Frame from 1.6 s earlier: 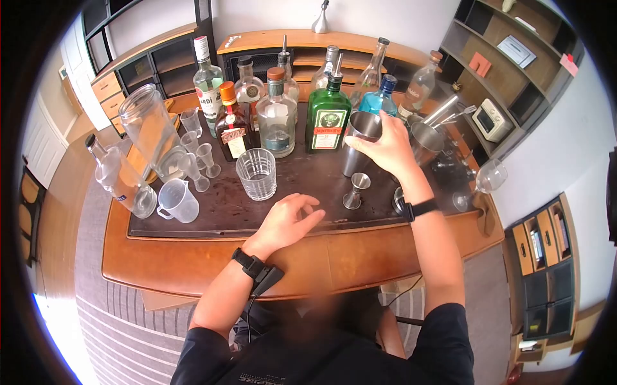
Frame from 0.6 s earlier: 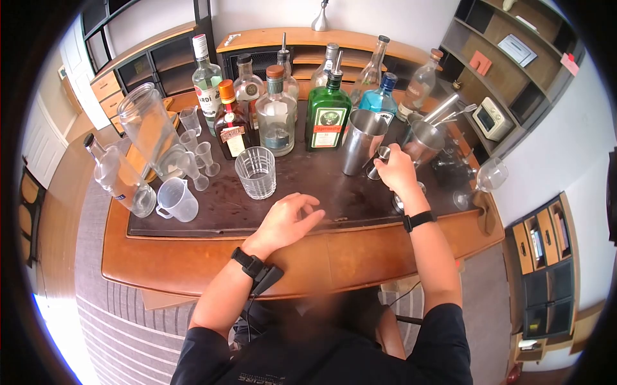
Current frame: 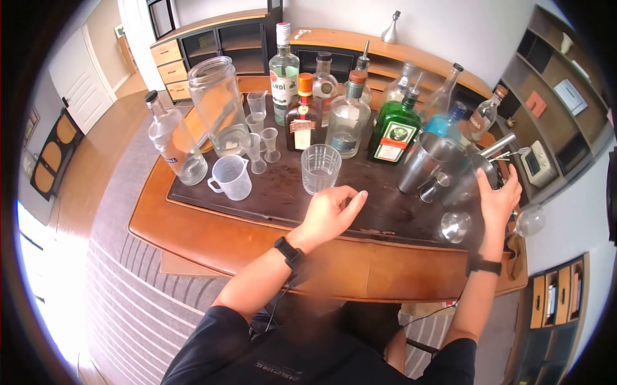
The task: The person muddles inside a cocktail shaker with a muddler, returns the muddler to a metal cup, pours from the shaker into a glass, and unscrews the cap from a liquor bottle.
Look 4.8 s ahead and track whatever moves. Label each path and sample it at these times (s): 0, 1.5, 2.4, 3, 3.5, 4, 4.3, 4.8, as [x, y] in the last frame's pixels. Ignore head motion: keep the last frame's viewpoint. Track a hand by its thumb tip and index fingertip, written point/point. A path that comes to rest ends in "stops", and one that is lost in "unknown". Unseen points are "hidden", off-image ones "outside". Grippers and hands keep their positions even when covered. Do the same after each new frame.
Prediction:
steel shaker tin: [470, 181] [426, 185] [389, 175] [398, 204] [394, 205] [391, 211] [384, 215] [382, 217]
left hand: [364, 197]/[357, 202] [324, 170]/[291, 141] [402, 214]/[382, 156] [400, 225]/[394, 172] [400, 228]/[391, 173] [402, 232]/[393, 175] [400, 235]/[392, 182] [396, 230]/[386, 176]
right hand: [482, 172]/[511, 164] [421, 196]/[454, 155] [429, 184]/[441, 156] [515, 171]/[505, 172] [491, 168]/[489, 169] [445, 208]/[443, 186] [432, 213]/[423, 187] [430, 218]/[422, 187]

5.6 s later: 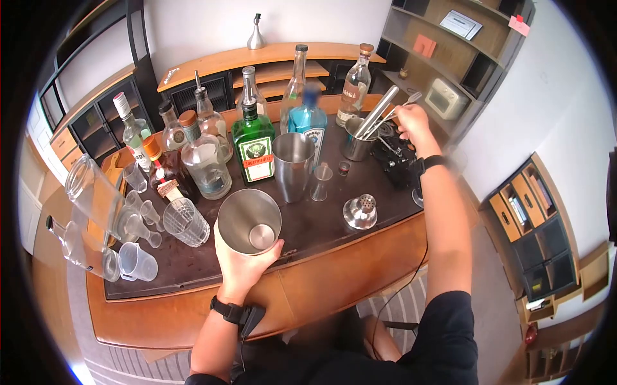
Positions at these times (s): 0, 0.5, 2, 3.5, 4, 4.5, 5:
steel muddler with black tip: [377, 113] [376, 112] [324, 114] [235, 198] [235, 199] [241, 195] [243, 194]
left hand: [280, 244]/[239, 209] [279, 240]/[239, 207] [274, 239]/[232, 200] [272, 243]/[243, 200] [273, 243]/[246, 199] [274, 240]/[242, 196] [276, 241]/[236, 197]
right hand: [396, 106]/[396, 116] [385, 99]/[394, 103] [359, 13]/[361, 9] [214, 183]/[222, 168] [212, 180]/[225, 174] [216, 174]/[228, 168] [218, 163]/[231, 162]

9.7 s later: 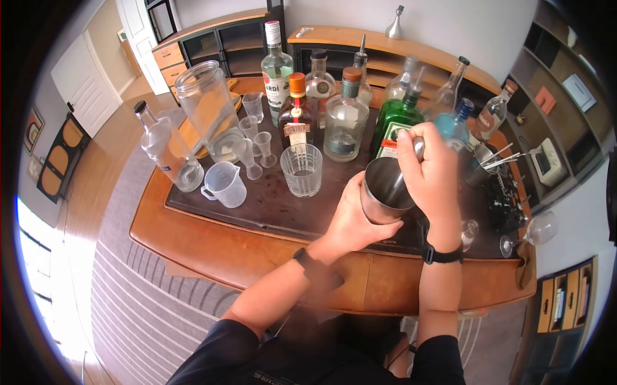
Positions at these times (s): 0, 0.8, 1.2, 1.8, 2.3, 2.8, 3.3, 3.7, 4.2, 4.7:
steel shaker tin: [386, 191] [384, 191] [384, 190] [386, 191] [384, 189] [383, 190] [386, 190] [388, 191] [377, 182] [322, 148]
steel muddler with black tip: [405, 171] [407, 172] [415, 170] [576, 153] [520, 144] [508, 141] [507, 148] stops
left hand: [399, 225]/[374, 167] [402, 223]/[381, 170] [400, 224]/[376, 171] [399, 225]/[375, 170] [398, 225]/[379, 173] [397, 225]/[377, 174] [398, 224]/[375, 173] [402, 226]/[377, 168] [381, 223]/[359, 156] [302, 181]/[274, 145]
right hand: [402, 134]/[408, 140] [400, 137]/[409, 139] [408, 137]/[419, 141] [591, 115]/[583, 119] [525, 113]/[528, 122] [511, 118]/[515, 125] [520, 120]/[534, 122] [498, 146]/[495, 132] [360, 207]/[373, 158] [328, 174]/[337, 119]

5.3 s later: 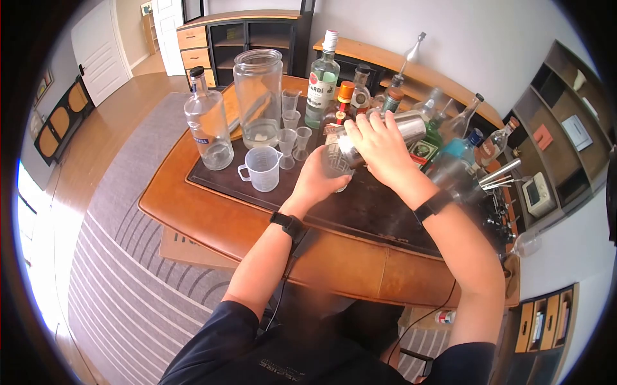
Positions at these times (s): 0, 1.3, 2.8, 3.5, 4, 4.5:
steel shaker tin: [384, 138] [385, 124] [495, 184] [481, 201] stops
right hand: [365, 142]/[353, 121] [361, 132]/[354, 115] [494, 175]/[499, 174] [473, 200]/[482, 197] [459, 187]/[480, 179] [436, 170]/[456, 165]

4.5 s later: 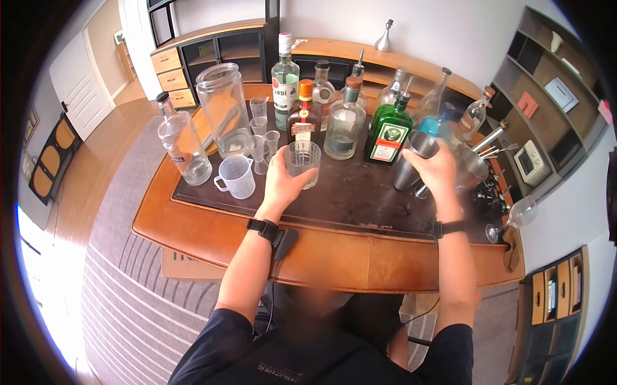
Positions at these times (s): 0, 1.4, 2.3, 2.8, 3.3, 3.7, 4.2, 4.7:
steel shaker tin: [414, 160] [375, 166] [375, 166] [371, 164] [378, 162] stops
steel jigger: [422, 191] [428, 183] [370, 206] stops
left hand: [313, 171]/[285, 146] [317, 169]/[281, 136] [315, 171]/[281, 143] [315, 171]/[282, 144] [316, 172]/[280, 145] [317, 174]/[280, 147] [316, 173]/[280, 146] [313, 157]/[290, 133]
right hand: [407, 151]/[429, 143] [426, 176]/[442, 167] [366, 209]/[379, 190] [362, 170]/[381, 145] [382, 171]/[401, 148] [393, 190]/[396, 183] [394, 194]/[394, 191] [395, 194]/[390, 196]

